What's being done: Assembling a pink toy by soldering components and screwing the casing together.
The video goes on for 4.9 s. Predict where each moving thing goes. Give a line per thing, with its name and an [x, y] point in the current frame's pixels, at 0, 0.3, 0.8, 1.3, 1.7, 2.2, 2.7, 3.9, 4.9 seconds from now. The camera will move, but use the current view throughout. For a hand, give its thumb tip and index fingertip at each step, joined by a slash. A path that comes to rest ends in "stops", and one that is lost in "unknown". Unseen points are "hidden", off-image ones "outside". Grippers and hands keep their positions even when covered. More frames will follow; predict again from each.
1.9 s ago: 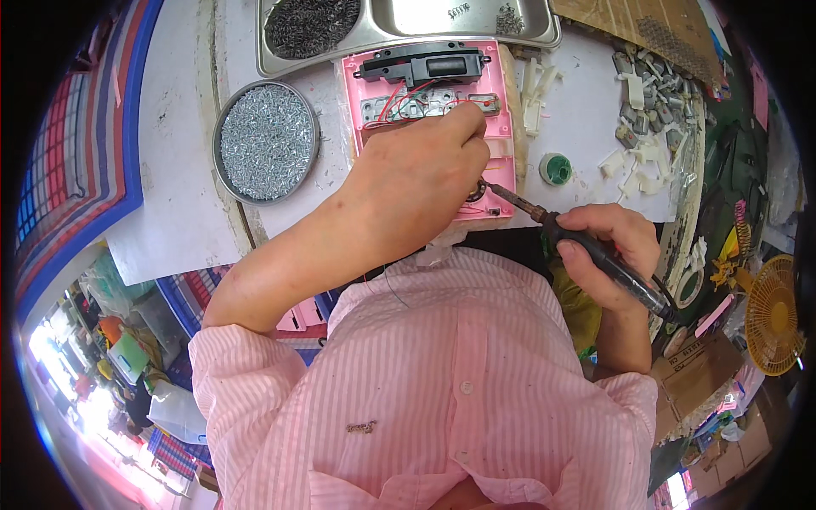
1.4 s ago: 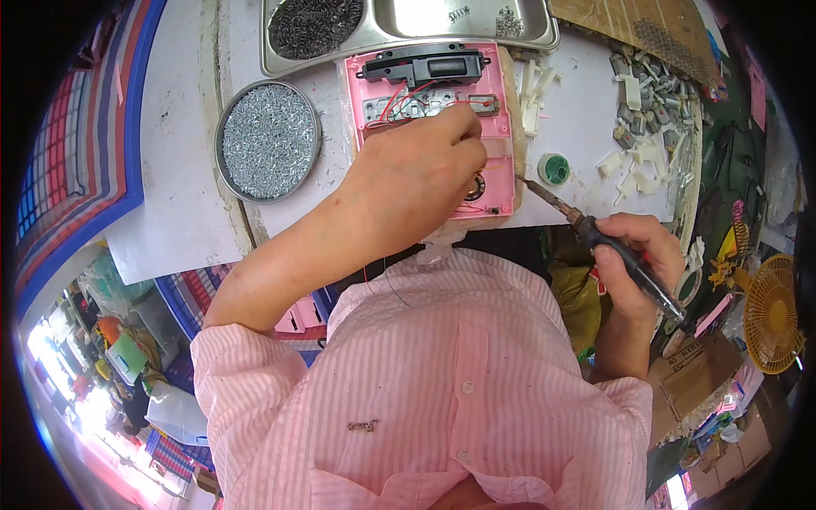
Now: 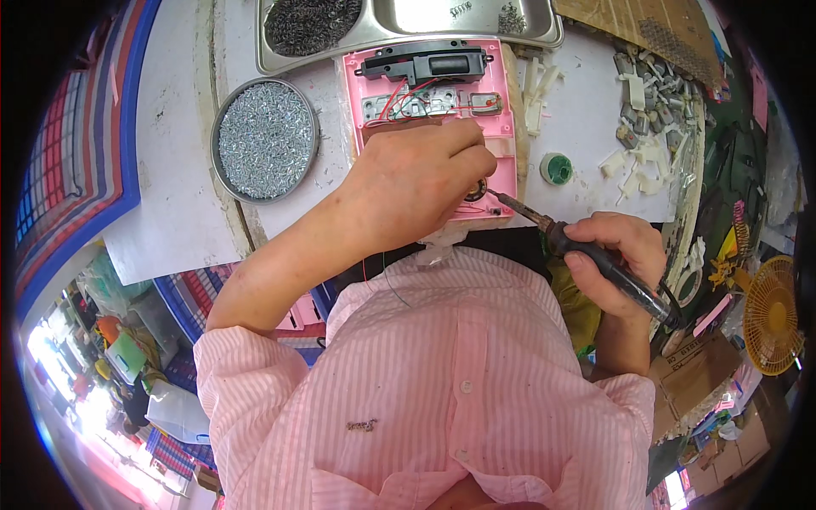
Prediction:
black soldering iron: [587, 252] [588, 249] [716, 281] [739, 319] hidden hidden hidden hidden hidden
left hand: [459, 182]/[481, 167] [458, 185]/[484, 167] [456, 185]/[471, 171] [448, 171]/[465, 165] [451, 174]/[455, 156] [446, 165]/[467, 141] [441, 127]/[459, 99] [427, 197]/[452, 134] [439, 125]/[438, 90]
right hand: [565, 257]/[575, 231] [563, 253]/[573, 227] [711, 277]/[714, 260] [747, 303]/[745, 304] [678, 253]/[673, 231] [478, 211]/[488, 167] [490, 109]/[513, 110] [750, 127]/[759, 136] unknown

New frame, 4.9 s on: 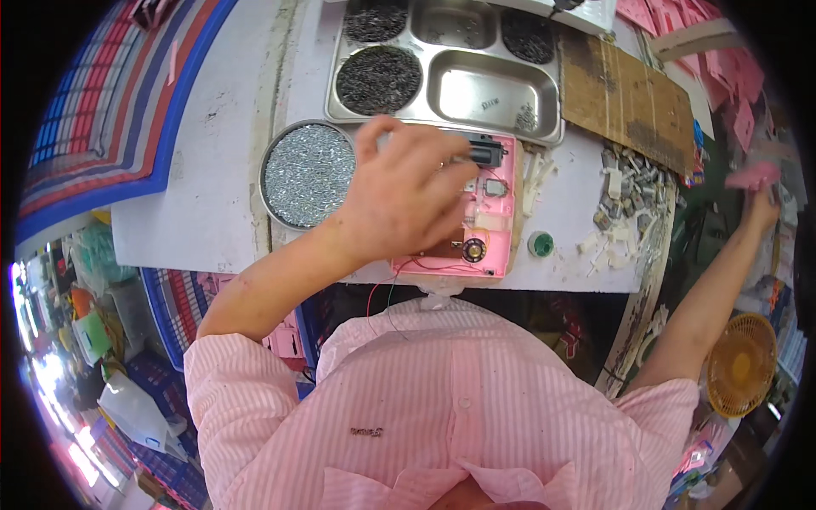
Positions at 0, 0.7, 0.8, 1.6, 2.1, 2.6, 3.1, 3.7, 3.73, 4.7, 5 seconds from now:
pink plastic cover panel: [753, 176] [479, 152] [457, 142] [364, 152] [347, 154] [341, 158] [343, 160] [467, 196] [465, 194] [447, 198] [447, 198]
grey electric screwdriver: [567, 5] hidden hidden hidden hidden hidden hidden hidden hidden hidden [632, 222]
left hand: [461, 196]/[468, 171] [427, 198]/[397, 112] [405, 192]/[378, 106] [313, 188]/[300, 143] [298, 190]/[286, 145] [298, 193]/[282, 149] [298, 200]/[280, 152] [424, 233]/[405, 158] [424, 231]/[403, 157] [315, 170]/[308, 172] [404, 226]/[404, 220]
right hand: [761, 179]/[770, 183] [584, 230]/[577, 172] [568, 225]/[564, 165] [505, 189]/[519, 192] [521, 188]/[518, 188] [516, 187]/[518, 191] [526, 186]/[528, 183] [512, 239]/[529, 201] [511, 237]/[526, 199] unknown

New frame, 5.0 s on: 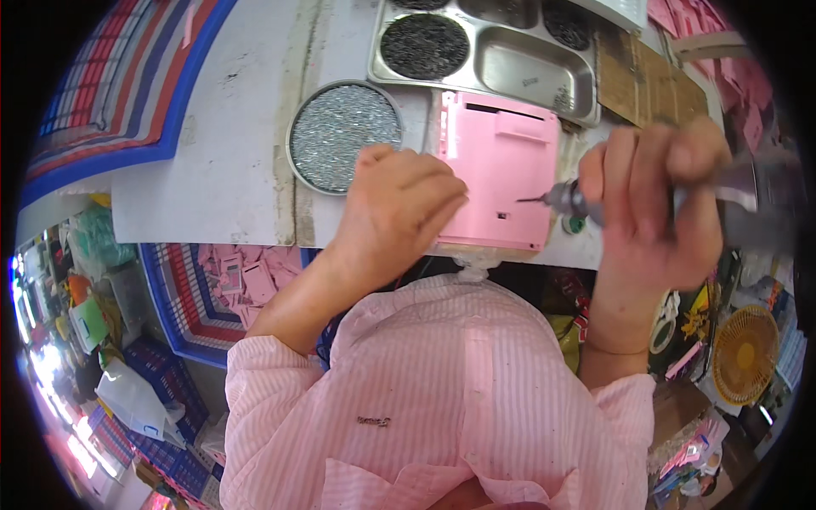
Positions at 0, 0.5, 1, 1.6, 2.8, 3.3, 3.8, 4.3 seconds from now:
grey electric screwdriver: [682, 210] [692, 253] [681, 307] [698, 326] [732, 182] [707, 256] [715, 275] [733, 248]
left hand: [458, 192]/[461, 185] [506, 237]/[497, 226] [528, 242]/[512, 236] [527, 263]/[538, 252] [377, 121]/[363, 121] [505, 235]/[502, 221] [512, 259]/[505, 238] [482, 206]/[468, 210]
right hand: [721, 214]/[681, 146] [669, 280]/[646, 212] [628, 310]/[634, 274] [683, 388]/[679, 321] [693, 172]/[699, 102] [699, 310]/[724, 240] [707, 348]/[731, 278] [700, 226]/[722, 187]

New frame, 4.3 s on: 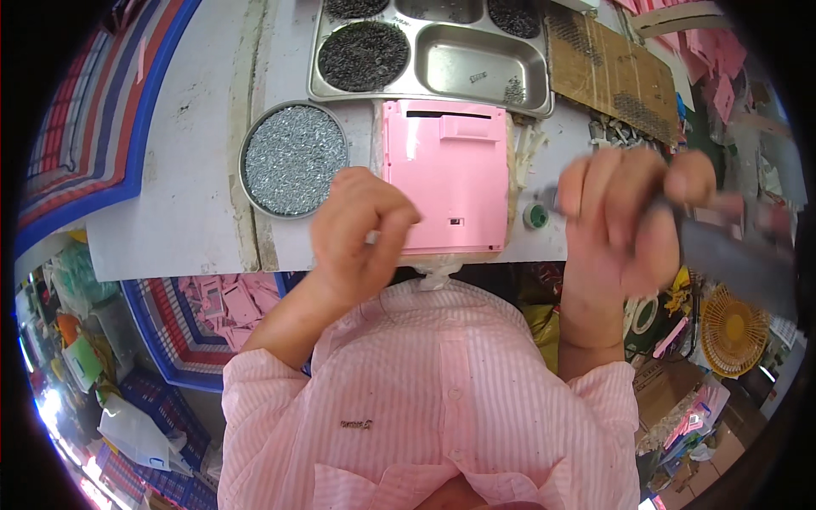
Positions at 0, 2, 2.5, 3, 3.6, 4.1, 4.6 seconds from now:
grey electric screwdriver: [695, 240] [421, 29] [417, 26] [471, 19] [411, 30] [422, 68] [414, 82]
left hand: [427, 216]/[412, 222] [396, 179]/[377, 167] [400, 202]/[393, 185] [343, 150]/[322, 160] [392, 155]/[388, 141] [345, 146]/[332, 133] [305, 141]/[303, 142]
right hand: [652, 219]/[678, 172] [436, 51]/outside [385, 73]/[377, 23] [397, 27]/[421, 6] [434, 52]/outside [354, 116]/[380, 75] [345, 146]/[359, 102]

